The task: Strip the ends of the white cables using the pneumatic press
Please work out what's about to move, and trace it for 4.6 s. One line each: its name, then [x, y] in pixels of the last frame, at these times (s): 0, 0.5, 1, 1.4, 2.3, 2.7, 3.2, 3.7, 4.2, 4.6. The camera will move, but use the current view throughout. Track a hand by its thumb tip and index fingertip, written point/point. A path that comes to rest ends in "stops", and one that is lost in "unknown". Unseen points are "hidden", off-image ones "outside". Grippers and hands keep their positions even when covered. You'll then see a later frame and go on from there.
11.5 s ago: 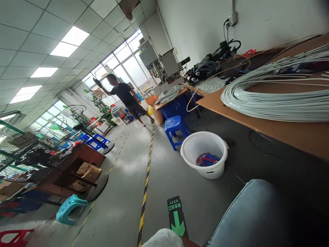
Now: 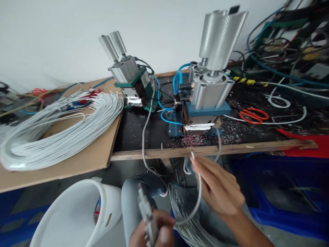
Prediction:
bundle of white cables: hidden [161, 246] outside outside [197, 216] [197, 212] [163, 220] [186, 222] [187, 224] [189, 219]
single white cable: [198, 202] outside outside outside [232, 198] stops
single white cable: hidden hidden hidden hidden hidden [218, 236] [214, 232] [210, 227] [211, 243] [207, 237]
right hand: [200, 174]/[194, 166] outside outside [275, 222]/[279, 208] outside outside/[212, 246] unknown

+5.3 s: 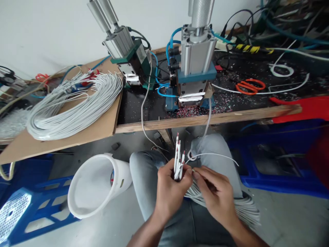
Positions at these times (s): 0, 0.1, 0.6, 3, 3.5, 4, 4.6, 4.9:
bundle of white cables: [178, 167] [178, 170] [177, 174] hidden [150, 142] [166, 159] [175, 151] [177, 151]
single white cable: [193, 172] [193, 171] [194, 175] [190, 128] [189, 137] [191, 171] hidden hidden
right hand: [195, 176]/[191, 177] [192, 177]/[186, 173] [195, 181]/[187, 176] [195, 109]/[190, 99] [193, 131]/[187, 118] [193, 180]/[185, 172] [213, 170]/[207, 163] [189, 167]/[185, 161]

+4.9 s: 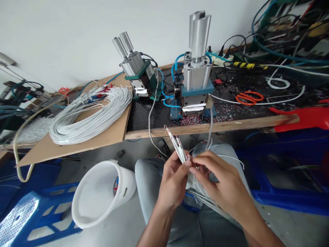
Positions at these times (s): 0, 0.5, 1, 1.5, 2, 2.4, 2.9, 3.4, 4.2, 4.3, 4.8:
bundle of white cables: [182, 155] [185, 156] [171, 152] [181, 165] [182, 167] [180, 166] [178, 166] [179, 165] [183, 166] [184, 166] [178, 146]
left hand: [190, 160]/[190, 156] [195, 161]/[195, 161] [182, 154]/[183, 157] [195, 168]/[193, 173] [191, 178]/[190, 177] [188, 177]/[186, 178] [188, 166]/[187, 171] [190, 164]/[189, 170] [191, 162]/[191, 169] [192, 162]/[192, 167] [190, 146]/[190, 154]
right hand: [193, 170]/[189, 165] [196, 169]/[196, 170] [209, 165]/[207, 168] [196, 177]/[194, 178] [196, 181]/[195, 184] [194, 180]/[195, 183] [191, 171]/[189, 175] [192, 172]/[190, 175] [195, 167]/[195, 172] [195, 167]/[195, 172] [201, 168]/[194, 157]

